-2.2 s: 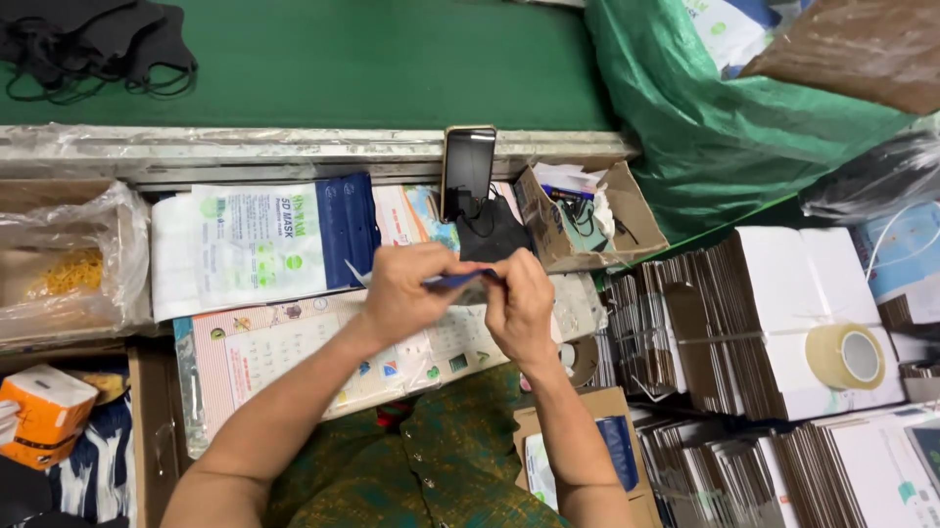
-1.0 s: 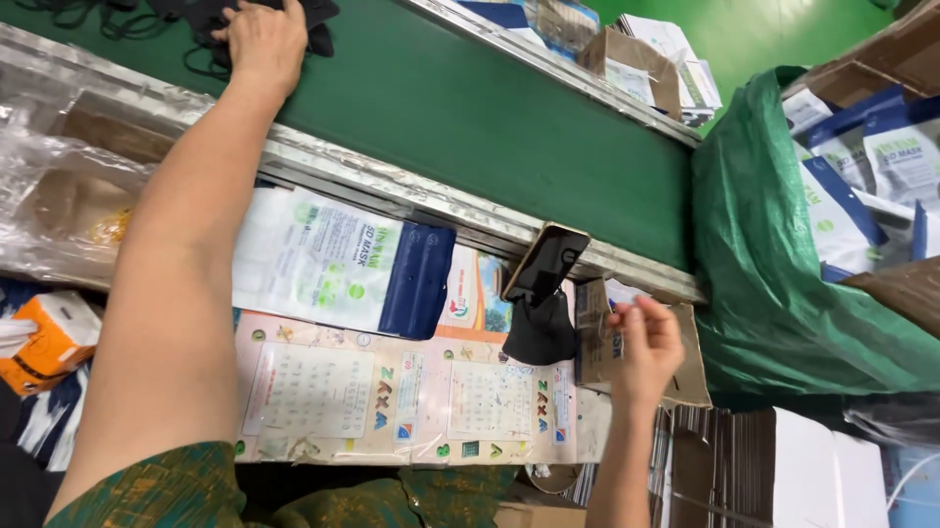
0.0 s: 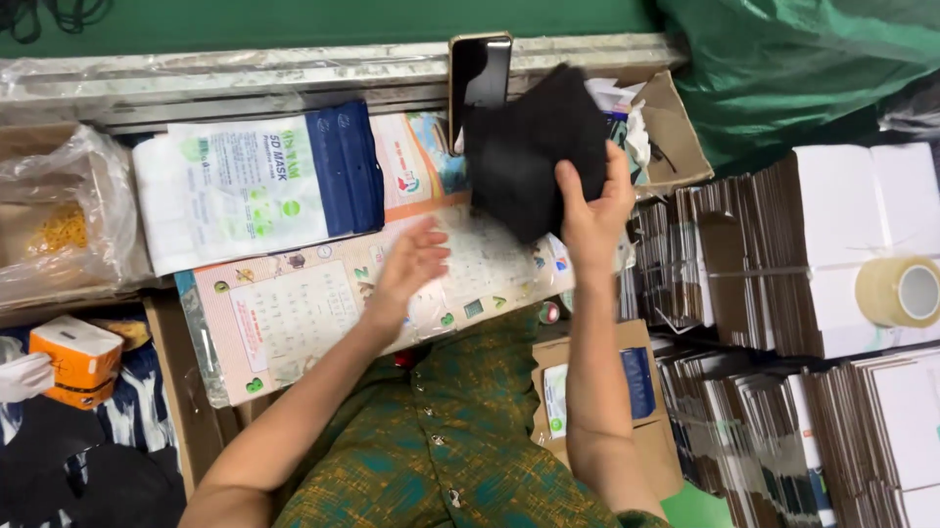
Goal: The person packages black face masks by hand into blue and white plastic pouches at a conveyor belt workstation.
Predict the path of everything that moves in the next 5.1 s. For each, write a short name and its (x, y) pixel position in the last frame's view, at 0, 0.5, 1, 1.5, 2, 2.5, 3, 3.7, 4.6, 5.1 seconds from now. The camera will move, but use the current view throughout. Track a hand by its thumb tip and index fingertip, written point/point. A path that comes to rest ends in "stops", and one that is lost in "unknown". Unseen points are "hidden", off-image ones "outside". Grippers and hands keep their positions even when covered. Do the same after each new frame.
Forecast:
blue and white mask pouch: (273, 183) (273, 183) (273, 183) (273, 183) (270, 179) (309, 180) (343, 188) (455, 261) (475, 226) (429, 171)
stack of black masks: (538, 154) (465, 225) (481, 267) (484, 288) (487, 208) (428, 202) (415, 249) hidden hidden hidden
left hand: (438, 255)/(436, 219) (453, 265)/(444, 251) (477, 289)/(445, 199) (481, 302)/(498, 234) (335, 166)/(312, 157) (366, 204)/(362, 203) (413, 217)/(393, 145) (456, 264)/(440, 178) (492, 233)/(485, 220) (410, 99)/(388, 34)
right hand: (557, 169)/(580, 141) (526, 258)/(605, 174) (483, 287)/(490, 237) (479, 275)/(496, 205) (482, 232)/(493, 201) (420, 235)/(429, 204) (446, 232)/(438, 195) (488, 268)/(498, 261) (511, 220)/(515, 220) (498, 139)/(508, 139)

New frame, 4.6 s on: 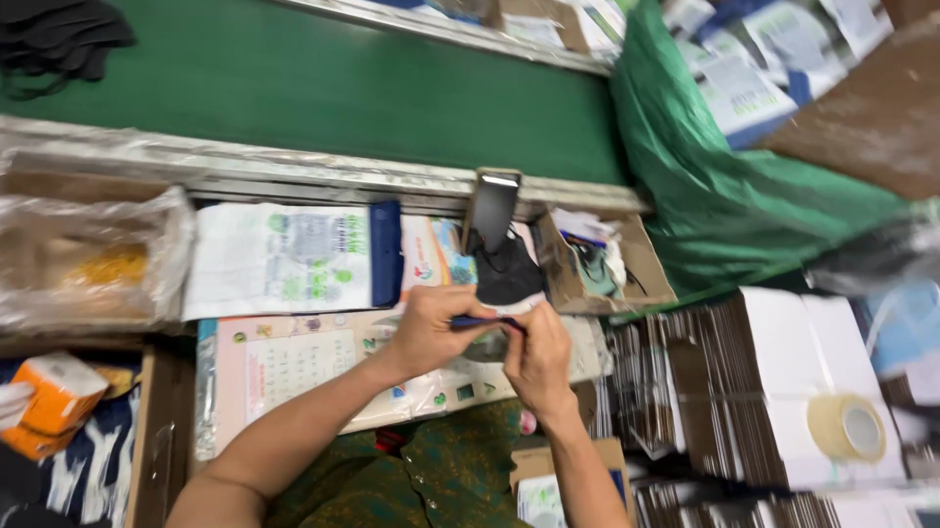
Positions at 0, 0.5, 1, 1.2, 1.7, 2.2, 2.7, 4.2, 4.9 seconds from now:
blue and white mask pouch: (477, 329) (439, 285) (743, 94) stops
blue and white mask pouch: (298, 258) (298, 258) (298, 258) (298, 258) (298, 258) (298, 258) (298, 258) (311, 270) (321, 265)
stack of black masks: (62, 41) (62, 41) (147, 59) (142, 56) (437, 197) (566, 270) (493, 326) (487, 294) (473, 287)
left hand: (501, 327)/(496, 317) (448, 222)/(439, 180) (225, 100)/(170, 35) (166, 80)/(150, 65) (418, 250)/(418, 206) (467, 365)/(462, 311) (476, 375)/(456, 311) (382, 253)/(359, 246) (391, 271)/(388, 273)
right hand: (515, 321)/(519, 320) (504, 259)/(511, 260) (671, 157)/(640, 150) (580, 208)/(559, 209) (460, 241)/(462, 191) (570, 305)/(588, 286) (475, 374)/(491, 315) (482, 322)/(497, 294) (456, 332)/(459, 302)

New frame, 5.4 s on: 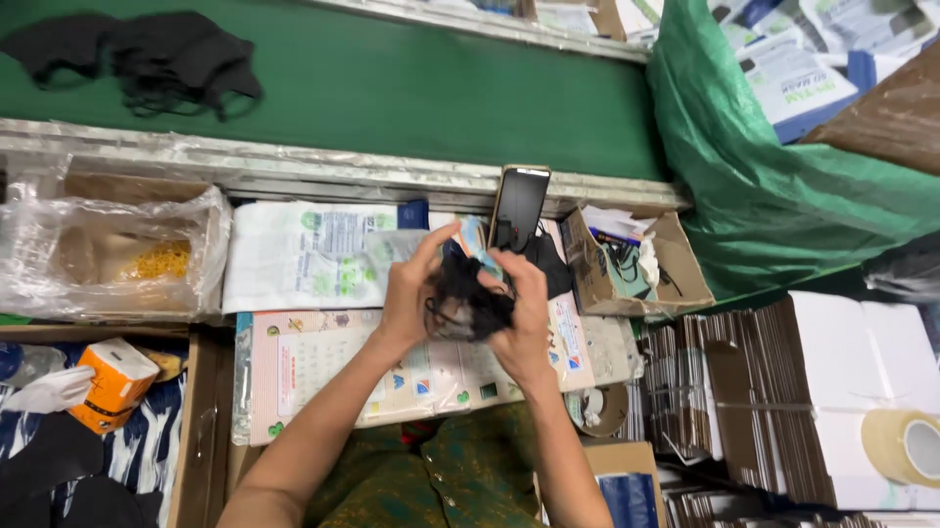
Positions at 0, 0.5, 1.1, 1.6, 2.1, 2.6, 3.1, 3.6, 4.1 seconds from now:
blue and white mask pouch: (404, 264) (470, 328) (503, 297) (487, 316) (466, 283) hidden hidden hidden hidden
smartphone: (519, 208) (519, 208) (519, 208) (519, 208) (519, 208) (519, 208) (519, 208) (526, 211) (529, 191)
single black mask: (549, 267) (549, 267) (549, 267) (549, 267) (549, 267) (549, 267) (516, 272) (516, 289) (513, 314)
left hand: (457, 287)/(451, 229) (499, 323)/(496, 247) (511, 304)/(508, 286) (508, 308)/(505, 297) (465, 245)/(466, 244) (436, 256)/(428, 219) (493, 344)/(493, 300) (499, 249)/(478, 224) (495, 206)/(500, 189)
right hand: (477, 299)/(493, 258) (492, 329)/(513, 330) (527, 310)/(549, 278) (522, 307)/(526, 304) (512, 287)/(527, 287) unknown

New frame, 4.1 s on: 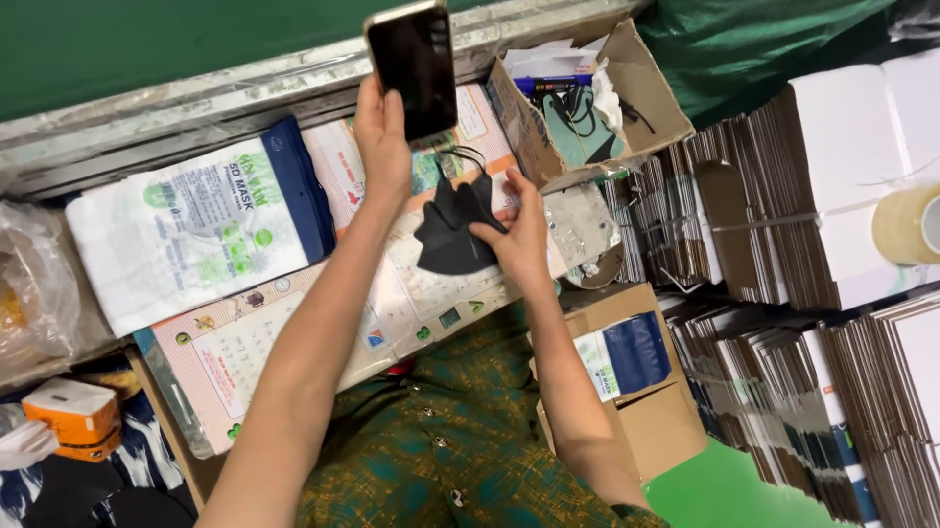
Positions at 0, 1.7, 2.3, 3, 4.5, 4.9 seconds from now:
stack of black masks: hidden outside (341, 183) (498, 221) (413, 329) (434, 331)
smartphone: (413, 70) (454, 79) stops
single black mask: (458, 229) (362, 220) (367, 244) (376, 283) stops
left hand: (395, 95)/(395, 68) outside (333, 232)/(324, 185) (362, 319)/(353, 266) (414, 338)/(371, 272) (417, 346)/(432, 301)
right hand: (474, 228)/(511, 170) (426, 184)/(423, 170) (367, 166)/(360, 112) (499, 244)/(527, 208) (412, 331)/(415, 247) (421, 320)/(408, 276)

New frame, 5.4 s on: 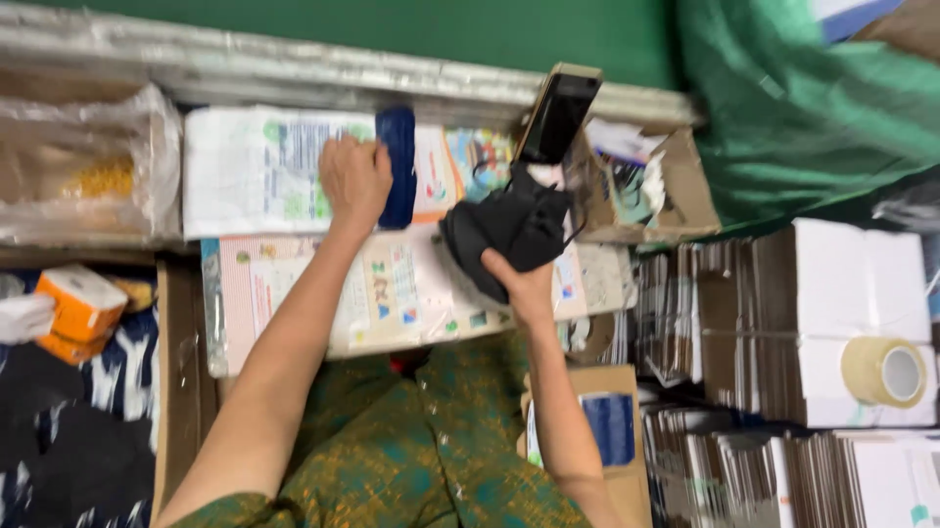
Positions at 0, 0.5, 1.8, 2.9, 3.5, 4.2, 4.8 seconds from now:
blue and white mask pouch: (298, 170) (416, 183) (503, 256) hidden hidden hidden hidden
stack of black masks: (507, 235) (493, 222) hidden hidden hidden hidden hidden
stack of black masks: hidden outside outside outside (411, 23) (544, 213) (467, 281)
left hand: (387, 151)/(377, 150) (423, 185)/(426, 161) (519, 252)/(507, 246) outside (377, 100)/(386, 78) (480, 299)/(470, 233) (450, 297)/(440, 229)
right hand: (488, 256)/(510, 223) (474, 229)/(492, 198) (531, 247)/(536, 249) (633, 61)/(629, 50) (504, 92)/(542, 10) (534, 235)/(559, 209) (465, 296)/(481, 268)

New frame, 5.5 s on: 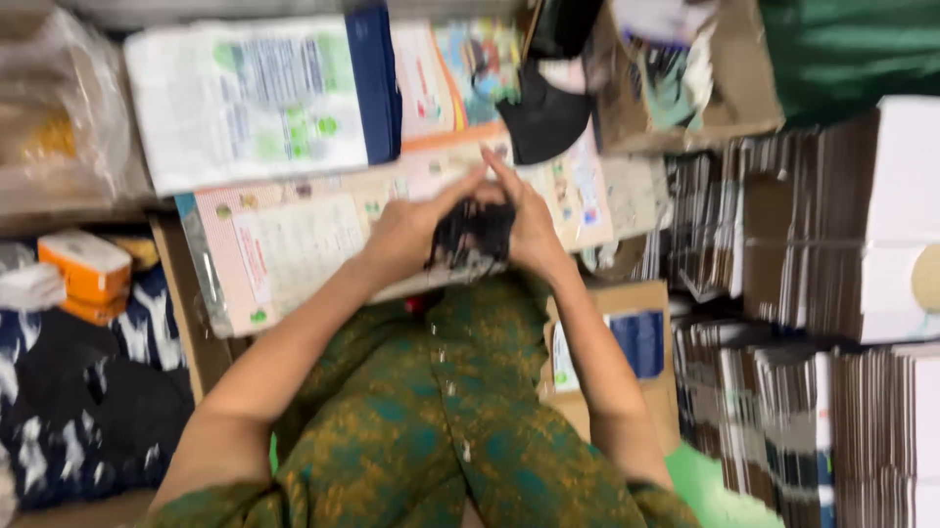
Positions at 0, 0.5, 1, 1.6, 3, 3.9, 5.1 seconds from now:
blue and white mask pouch: (264, 100) (264, 100) (267, 100) (364, 108) (478, 198) outside hidden
stack of black masks: (473, 232) (468, 179) (501, 148) (453, 182) hidden hidden hidden
stack of black masks: hidden hidden outside outside outside outside (654, 256)
left hand: (469, 240)/(474, 162) (403, 110)/(402, 80) (366, 67)/(361, 75) (440, 134)/(408, 42) (485, 193)/(485, 172) outside (343, 142)/(352, 84)
right hand: (462, 243)/(482, 167) (463, 205)/(472, 172) (479, 183)/(503, 136) (467, 169)/(481, 140) (500, 195)/(510, 168) outside (592, 169)/(598, 129)

